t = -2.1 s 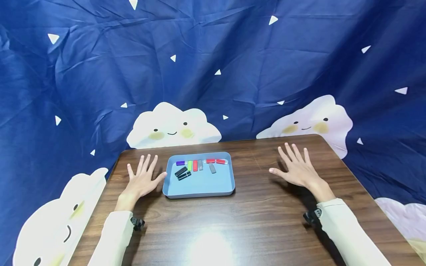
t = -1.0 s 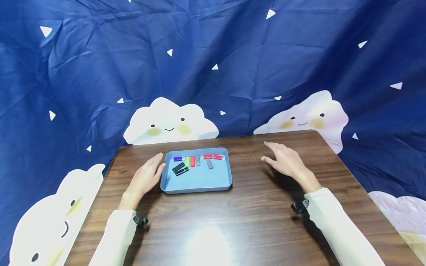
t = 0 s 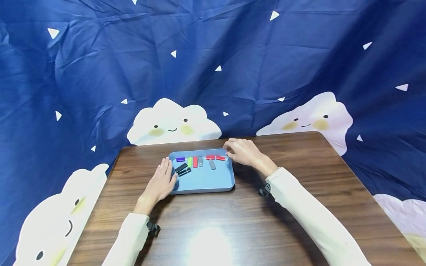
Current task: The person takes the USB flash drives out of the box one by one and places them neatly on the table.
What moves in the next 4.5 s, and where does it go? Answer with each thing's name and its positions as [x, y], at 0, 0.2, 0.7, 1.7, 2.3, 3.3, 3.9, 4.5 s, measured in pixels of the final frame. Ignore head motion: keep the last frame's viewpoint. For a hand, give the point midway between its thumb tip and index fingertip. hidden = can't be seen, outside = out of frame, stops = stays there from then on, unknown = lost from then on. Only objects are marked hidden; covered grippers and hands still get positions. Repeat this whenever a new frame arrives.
right hand: [230, 152] [226, 152] [219, 154] [213, 161] [215, 165] [214, 165] [213, 163] [216, 159]

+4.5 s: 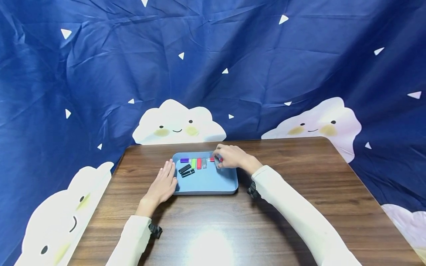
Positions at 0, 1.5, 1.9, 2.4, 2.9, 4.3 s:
gray USB flash drive: [217, 162] [230, 153] [234, 152] [239, 151] [243, 151] [254, 150]
right hand: [220, 162] [233, 153] [237, 151] [241, 151] [246, 150] [257, 149]

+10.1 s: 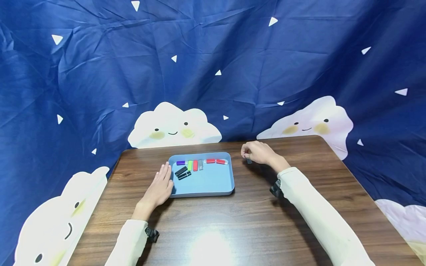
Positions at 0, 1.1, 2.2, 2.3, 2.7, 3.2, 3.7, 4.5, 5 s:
right hand: [248, 155] [228, 154] [218, 155] [217, 156] [214, 159] [218, 165] [218, 163] [215, 166] [214, 168]

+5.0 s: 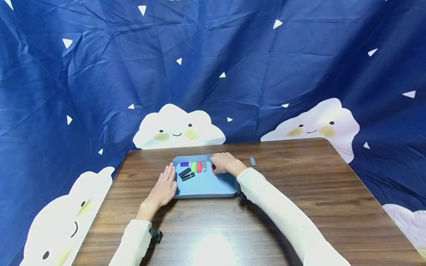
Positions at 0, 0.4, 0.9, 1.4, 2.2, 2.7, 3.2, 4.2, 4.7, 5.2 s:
red USB flash drive: [214, 168] [214, 168] [214, 167] [214, 167] [216, 166] [217, 166] [222, 164] [232, 161] [239, 158] [245, 157]
right hand: [218, 169] [218, 169] [217, 169] [218, 168] [219, 167] [221, 167] [225, 165] [235, 161] [242, 158] [248, 157]

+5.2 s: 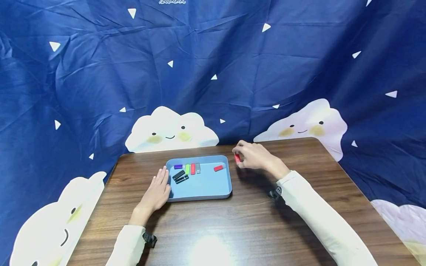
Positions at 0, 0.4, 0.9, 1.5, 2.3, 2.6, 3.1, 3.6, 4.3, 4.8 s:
red USB flash drive: [238, 158] [242, 157] [248, 157] [253, 157] [256, 156] [256, 157] [257, 158] stops
right hand: [240, 158] [245, 157] [251, 157] [256, 157] [260, 155] [259, 155] [260, 157] stops

